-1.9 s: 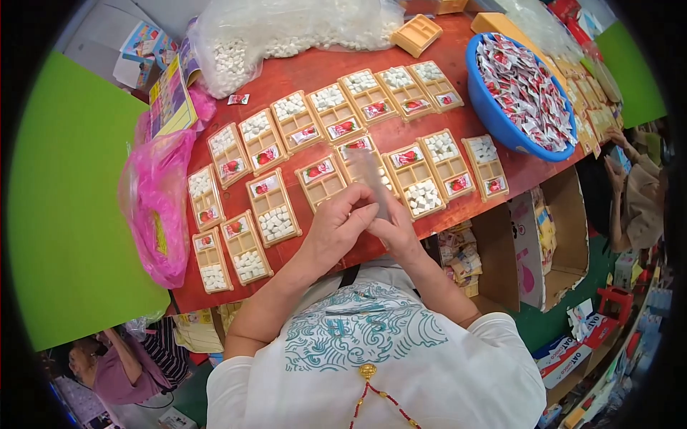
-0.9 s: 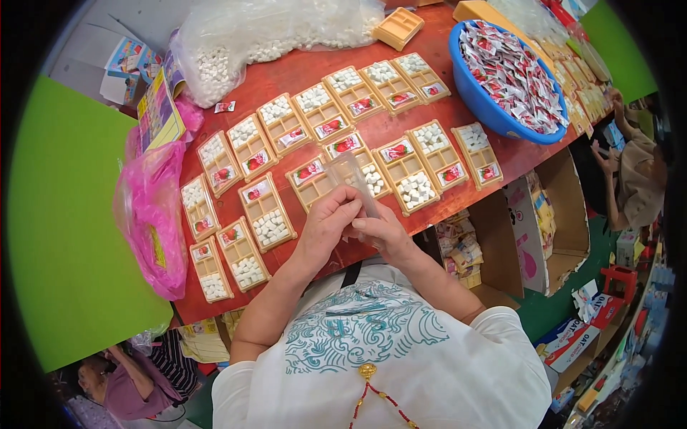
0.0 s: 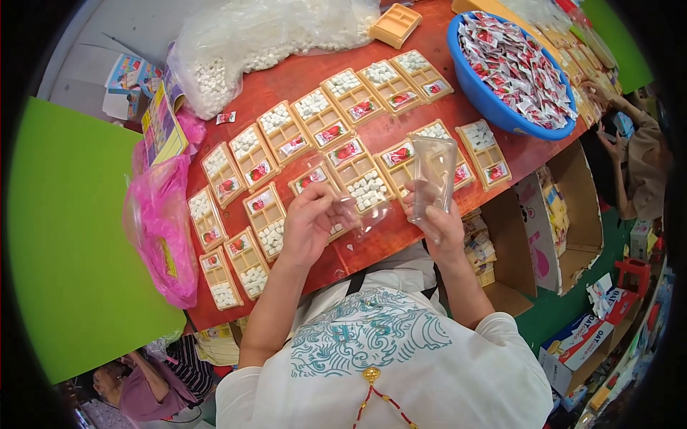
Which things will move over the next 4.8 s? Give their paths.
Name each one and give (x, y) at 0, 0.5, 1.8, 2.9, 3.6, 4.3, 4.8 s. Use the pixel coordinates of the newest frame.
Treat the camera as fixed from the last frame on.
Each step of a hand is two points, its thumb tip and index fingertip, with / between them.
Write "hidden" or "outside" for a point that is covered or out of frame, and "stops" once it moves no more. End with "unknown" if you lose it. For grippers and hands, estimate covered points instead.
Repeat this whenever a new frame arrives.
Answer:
stack of clear plastic lids: (432, 182) (438, 186) (434, 185) (376, 191) (375, 192) (378, 194) (487, 184)
clear plastic lid: (346, 202) (357, 176) (355, 175) stops
left hand: (325, 194)/(332, 197) (342, 177)/(347, 179) (379, 197)/(365, 155) (379, 204)/(385, 205) (378, 201)/(387, 202) (380, 204)/(386, 209) (388, 180)/(393, 186)
right hand: (431, 209)/(415, 182) (438, 211)/(419, 187) (435, 214)/(423, 173) (378, 230)/(369, 193) (380, 222)/(369, 214) (382, 226)/(370, 214) (481, 208)/(470, 173)

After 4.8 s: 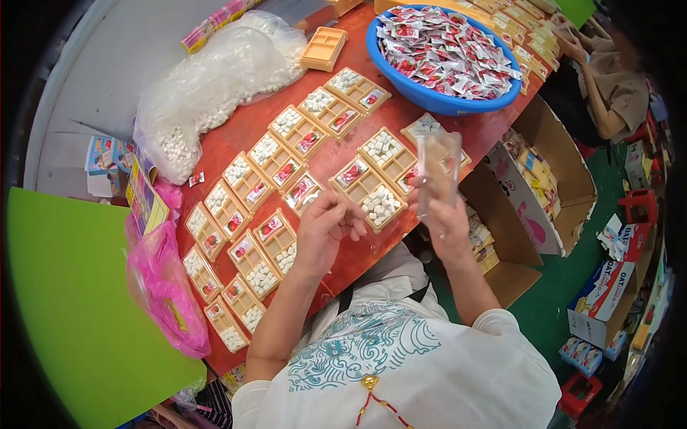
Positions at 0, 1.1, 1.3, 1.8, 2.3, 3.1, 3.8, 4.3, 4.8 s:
stack of clear plastic lids: (438, 177) (450, 188) (451, 188) (449, 188) (442, 182) (377, 198) (364, 198) stops
clear plastic lid: (367, 202) (365, 195) (366, 194) (365, 191) (350, 181) (344, 173) stops
left hand: (338, 203)/(345, 207) (334, 206)/(343, 206) (328, 215)/(331, 206) (393, 223)/(382, 182) (381, 211)/(364, 175) (382, 214)/(393, 213) (365, 205)/(377, 207) (363, 203)/(373, 206) (362, 205)/(370, 209)
right hand: (435, 203)/(421, 170) (451, 208)/(436, 182) (452, 209)/(435, 181) (451, 208)/(438, 174) (443, 208)/(430, 172) (381, 232)/(374, 201) (369, 226)/(356, 210) stops

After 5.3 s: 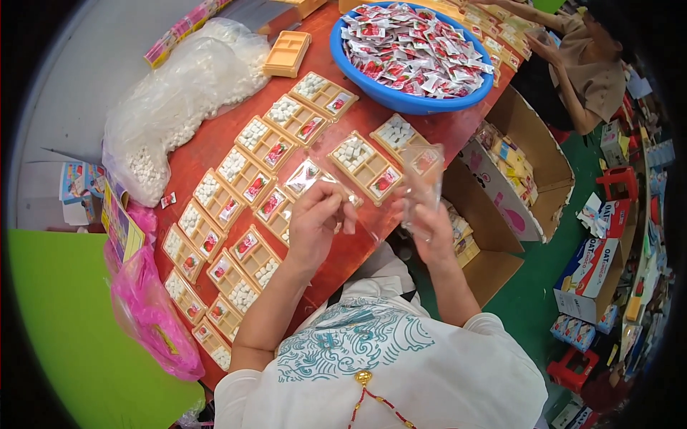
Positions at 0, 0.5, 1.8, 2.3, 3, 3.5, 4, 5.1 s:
stack of clear plastic lids: (422, 190) (445, 187) (444, 180) (418, 179) (425, 172) (460, 178) (437, 172) (397, 190)
clear plastic lid: (360, 198) (365, 169) (360, 164) (362, 168) (367, 169) (354, 159) stops
left hand: (334, 196)/(343, 197) (346, 168)/(349, 169) (387, 187)/(382, 149) (344, 149)/(341, 124) (376, 180)/(368, 144) (401, 182)/(401, 147) (411, 179)/(412, 162) (394, 195)/(400, 200)
right hand: (418, 208)/(405, 179) (448, 200)/(436, 174) (447, 197)/(435, 167) (423, 200)/(405, 165) (425, 195)/(412, 161) (457, 197)/(449, 165) (433, 199)/(430, 165) (393, 219)/(380, 191)

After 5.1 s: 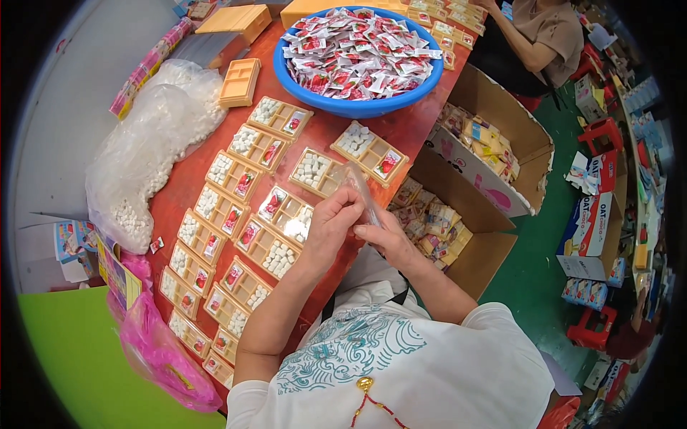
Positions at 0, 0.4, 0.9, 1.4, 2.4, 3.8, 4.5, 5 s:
stack of clear plastic lids: (362, 197) (374, 196) (439, 170) (436, 156) (432, 143) (336, 184) (250, 274) (237, 281)
clear plastic lid: hidden (362, 197) (367, 152) stops
left hand: (358, 204)/(365, 207) (359, 208)/(365, 210) (350, 163)/(355, 165) (347, 157)/(352, 158) (382, 166)/(379, 139) (316, 219)/(319, 202) (255, 287)/(264, 279) (239, 290)/(246, 284)
right hand: (362, 228)/(348, 201) (378, 219)/(356, 193) (435, 184)/(431, 157) (416, 182)/(430, 148) (416, 171)/(428, 135) (340, 220)/(330, 185) (268, 303)/(254, 279) (254, 306)/(242, 285)

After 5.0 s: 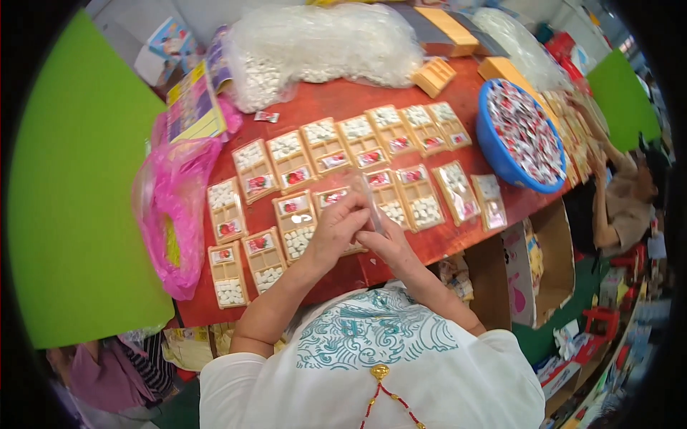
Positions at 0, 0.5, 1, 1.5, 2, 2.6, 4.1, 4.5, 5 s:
stack of clear plastic lids: (366, 204) (348, 201) (362, 198) (368, 193) (375, 192) (374, 184) (364, 186) (364, 191) (401, 185)
clear plastic lid: hidden hidden hidden hidden hidden hidden hidden (351, 190) (293, 159)
left hand: (367, 212)/(375, 212) (347, 214)/(350, 222) (290, 175)/(276, 157) (297, 178)/(282, 156) (309, 181)/(303, 159) (374, 193)/(380, 195) (362, 191)/(370, 194) (353, 199)/(360, 202) (279, 155)/(283, 159)
right hand: (364, 235)/(355, 211) (354, 236)/(342, 206) (358, 229)/(355, 198) (364, 223)/(364, 190) (373, 220)/(371, 186) (365, 212)/(372, 177) (360, 217)/(351, 190) (366, 219)/(353, 188) (398, 202)/(387, 175)

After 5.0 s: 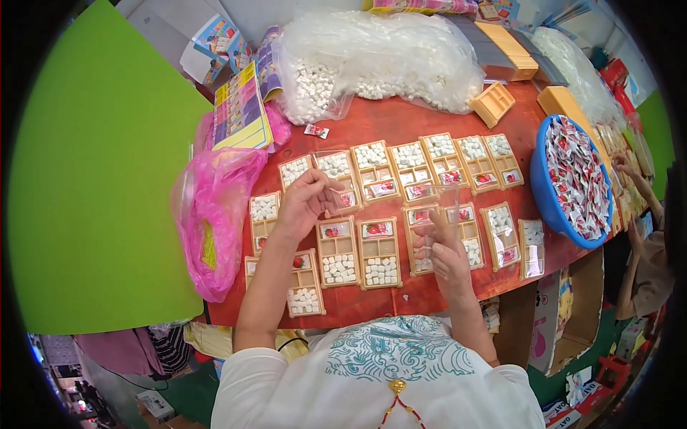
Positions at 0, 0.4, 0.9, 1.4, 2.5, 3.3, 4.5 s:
stack of clear plastic lids: (443, 225) (452, 227) (455, 226) (455, 229) (442, 233) (421, 220) (415, 221)
left hand: (321, 179)/(325, 183) (319, 170)/(321, 173) (317, 174)/(318, 177) (312, 180)/(309, 175) (366, 184)/(345, 154) (420, 229)/(428, 230) (410, 220)/(416, 218)
right hand: (437, 245)/(431, 211) (448, 248)/(438, 214) (452, 251)/(440, 216) (451, 253)/(439, 216) (439, 258)/(431, 219) (409, 246)/(420, 209) (406, 249)/(403, 216)

